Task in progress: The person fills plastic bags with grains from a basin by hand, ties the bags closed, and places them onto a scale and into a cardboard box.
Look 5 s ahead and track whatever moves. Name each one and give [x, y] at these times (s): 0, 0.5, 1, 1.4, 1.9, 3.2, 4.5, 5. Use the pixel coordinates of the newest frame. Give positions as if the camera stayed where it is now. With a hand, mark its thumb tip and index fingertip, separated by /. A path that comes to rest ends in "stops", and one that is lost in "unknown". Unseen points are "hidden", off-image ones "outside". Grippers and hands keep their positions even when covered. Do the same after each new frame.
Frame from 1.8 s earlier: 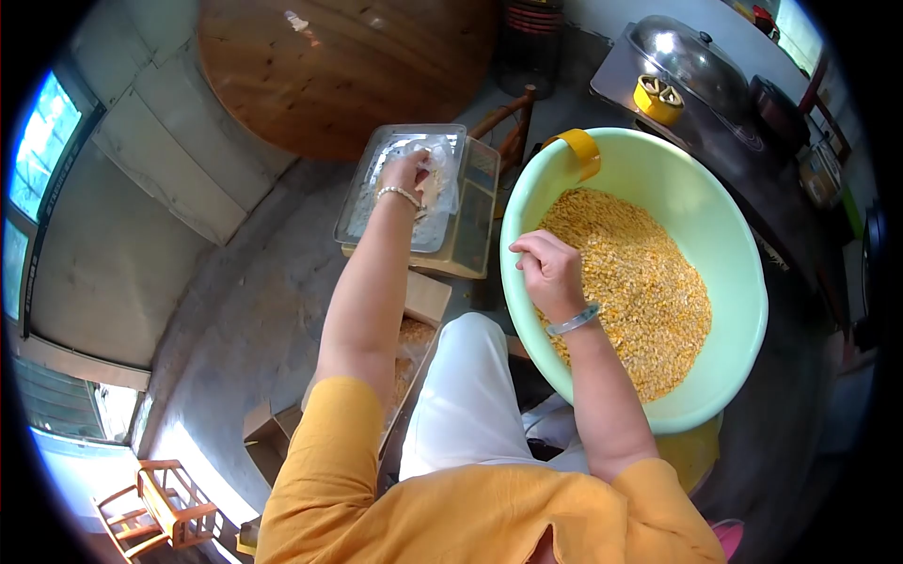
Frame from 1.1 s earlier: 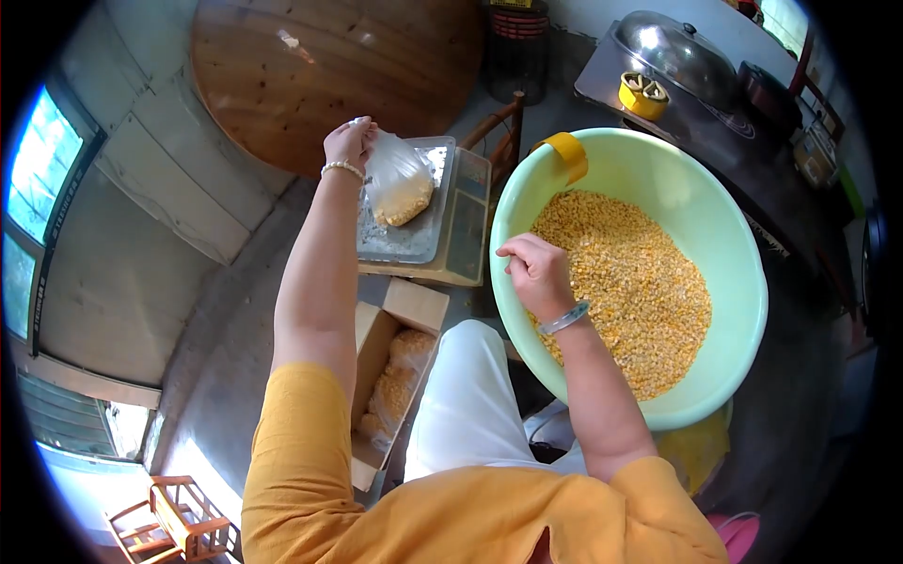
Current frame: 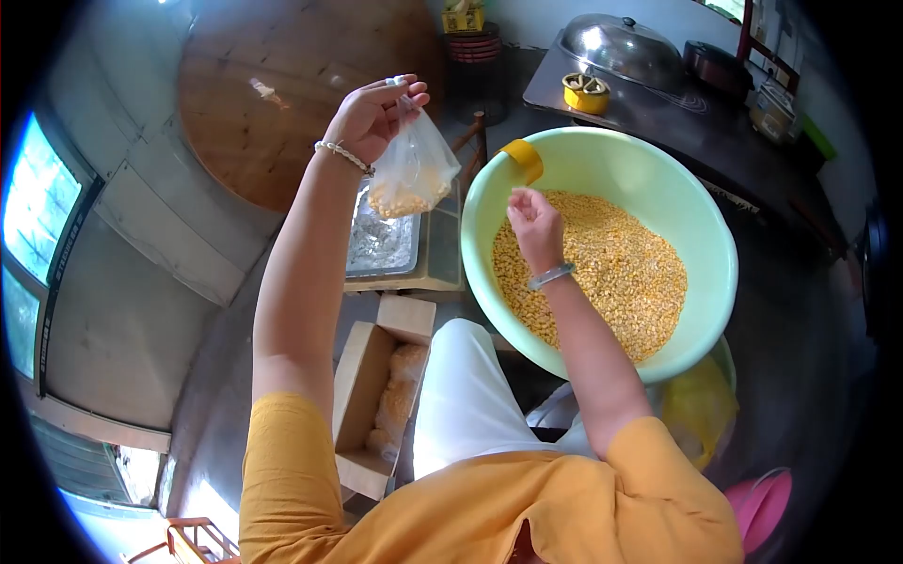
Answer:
small clear plastic bag of corn: [412, 172] [570, 289] [577, 292] [563, 294] [572, 298] [562, 310] [562, 307] [575, 308]
left hand: [401, 83]/[411, 78] [567, 219]/[574, 219] [558, 233]/[554, 237] [555, 251]/[506, 216] [559, 249]/[563, 251] [552, 243]/[551, 244] [595, 243]/[593, 235] [595, 293]/[592, 258]
right hand: [509, 207]/[512, 189] [571, 264]/[574, 254] [631, 250]/[623, 253] [616, 257]/[611, 256] [612, 257]/[603, 256] [566, 265]/[559, 271] [560, 277]/[558, 287] [583, 242]/[571, 256]

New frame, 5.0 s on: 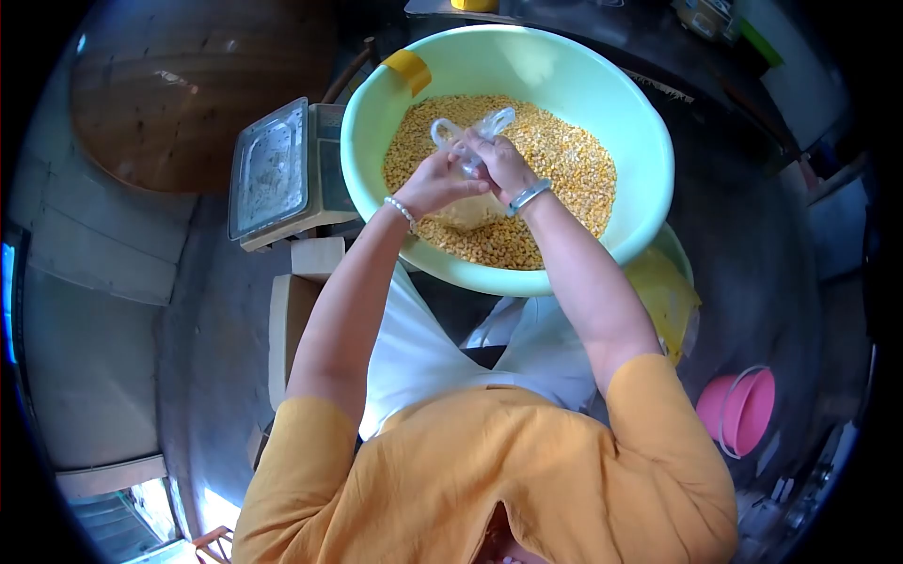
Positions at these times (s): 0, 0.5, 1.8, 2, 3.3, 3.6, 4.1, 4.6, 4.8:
left hand: [489, 186]/[482, 150] [461, 170]/[465, 169] [458, 170]/[458, 169] [447, 149]/[451, 150] [424, 161]/[424, 156] [449, 154]/[449, 148] [463, 188]/[461, 172] [472, 186]/[468, 164] [471, 184]/[468, 178]
right hand: [465, 132]/[455, 151] [464, 138]/[455, 162] [453, 168]/[453, 167] [456, 164]/[456, 163] [488, 174]/[492, 180] [463, 158]/[457, 165] [473, 146]/[474, 161] [470, 149]/[472, 162] [467, 147]/[467, 159]

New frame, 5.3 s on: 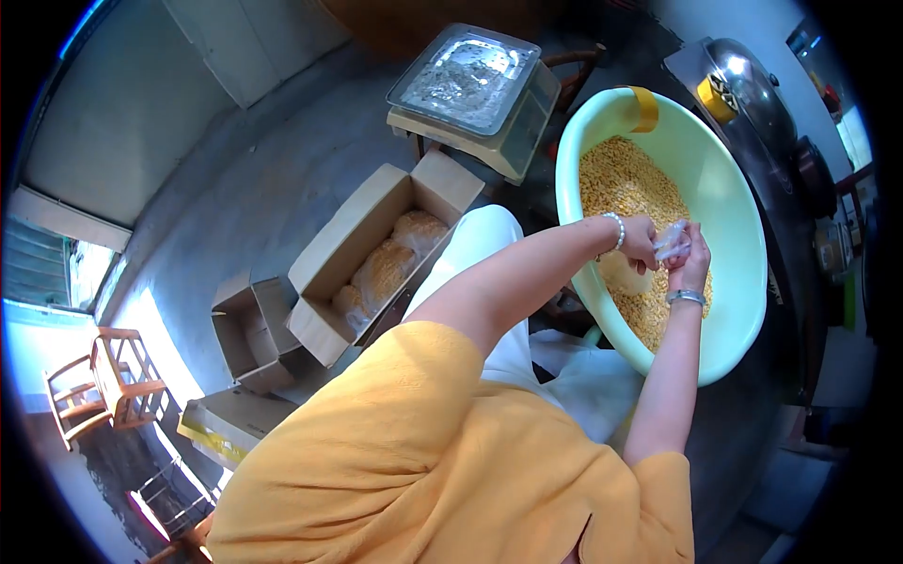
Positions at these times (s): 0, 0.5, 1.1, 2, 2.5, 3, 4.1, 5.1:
small clear plastic bag of corn: [626, 268] [633, 243] [438, 158] [361, 298] [394, 259] [404, 255] stops
left hand: [655, 270]/[646, 266] [668, 221]/[657, 222] [478, 110]/[472, 124] [367, 263]/[369, 268] [385, 227]/[387, 231] [395, 231]/[398, 233] [414, 257]/[412, 247] [414, 270]/[421, 262]
right hand: [698, 222]/[683, 224] [711, 233]/[692, 229] [697, 225]/[682, 223] [673, 227]/[661, 227] [670, 231]/[659, 228] [664, 229]/[655, 227] [647, 238]/[639, 238] [636, 237]/[628, 239]

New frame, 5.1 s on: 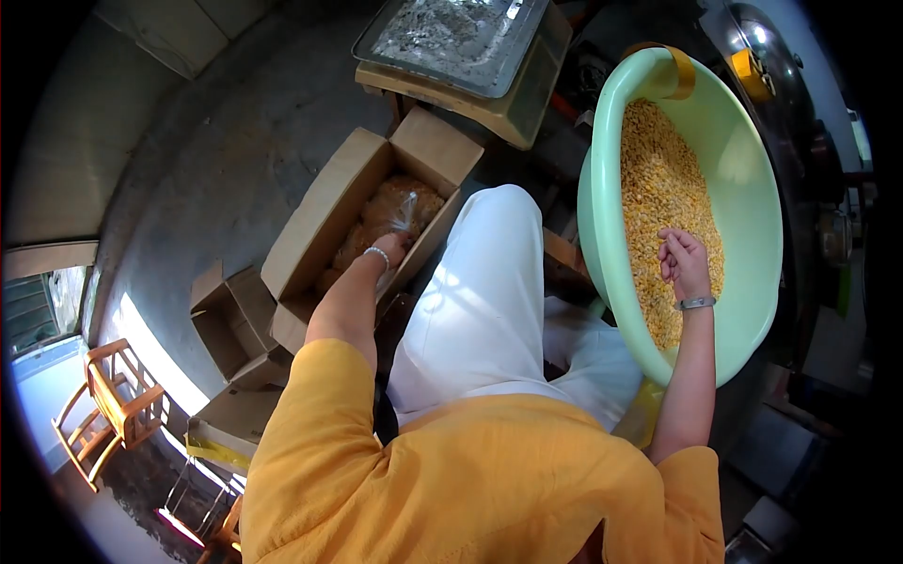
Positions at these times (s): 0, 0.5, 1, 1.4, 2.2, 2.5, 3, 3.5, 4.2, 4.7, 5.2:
large mint-green basin of corn: [686, 216] [686, 216] [686, 216] [686, 216] [686, 216] [687, 236] [681, 227] [679, 226] [675, 234] stops
left hand: [405, 248]/[411, 236] [387, 266]/[392, 256] [592, 243]/[607, 243] [647, 300]/[641, 267] [644, 274]/[642, 247] [645, 206]/[665, 172] [604, 170]/[586, 159] [617, 227]/[597, 211] [614, 216]/[602, 199] [611, 210]/[589, 178] [679, 372]/[681, 364]
right hand: [670, 235]/[661, 235] [662, 237]/[652, 240] [628, 268]/[625, 266] [613, 276]/[615, 272] [683, 312]/[676, 299] [726, 361]/[749, 356] [718, 368]/[736, 358] [733, 355]/[743, 343] [727, 363]/[734, 348] [734, 353]/[738, 340] [682, 437]/[685, 429]

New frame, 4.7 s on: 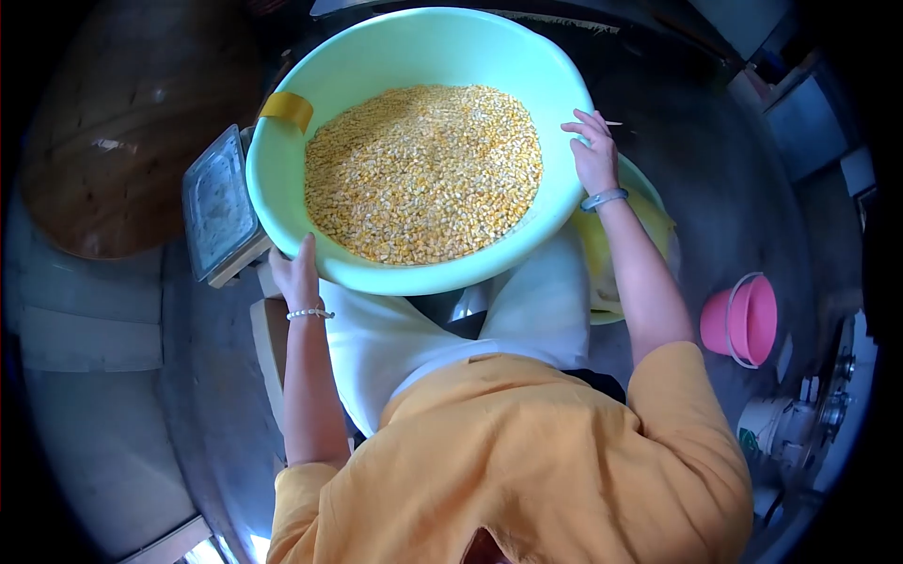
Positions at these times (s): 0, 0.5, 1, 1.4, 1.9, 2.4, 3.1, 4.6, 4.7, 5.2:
empty clear plastic bag: hidden [624, 287] [618, 280] [620, 283] [642, 295] [656, 271] [439, 239] [503, 259] [496, 270] [439, 253]
left hand: [306, 234]/[291, 233] [468, 245]/[465, 238] [462, 244]/[460, 240] [461, 243]/[456, 239] [460, 247]/[458, 242] [468, 255]/[467, 250] [357, 229]/[377, 220] [326, 232]/[297, 209] [414, 252]/[359, 189] [331, 219]/[335, 211]
right hand: [577, 141]/[564, 129] [656, 245]/[647, 238] [628, 299]/[623, 285] [629, 292]/[636, 273] [672, 264]/[676, 253] [684, 237]/[702, 222] [622, 228]/[630, 196] [539, 175]/[535, 163] [507, 197]/[502, 187] [489, 219]/[491, 213]

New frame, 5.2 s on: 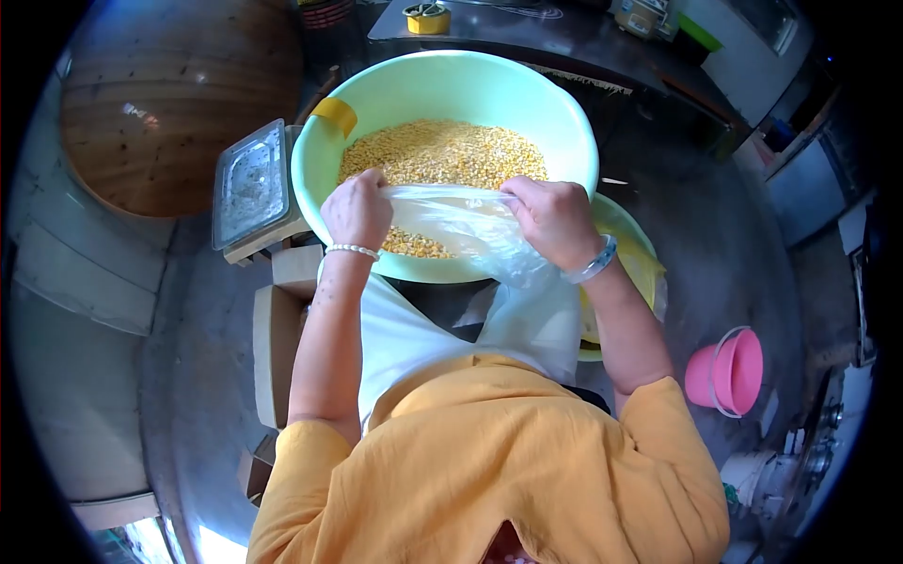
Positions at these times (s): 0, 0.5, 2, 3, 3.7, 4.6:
empty clear plastic bag: [466, 223] [475, 218] [450, 203] [425, 202] [415, 209] [419, 191]
left hand: [377, 192]/[381, 187] [429, 193]/[427, 170] [444, 229]/[439, 228] [379, 226]/[386, 211] [397, 240]/[388, 236] [360, 198]/[347, 170]
right hand: [509, 199]/[510, 194] [499, 180]/[495, 172] [468, 213]/[454, 211] [444, 218]/[426, 213] [414, 206]/[402, 198] [431, 103]/[416, 96]

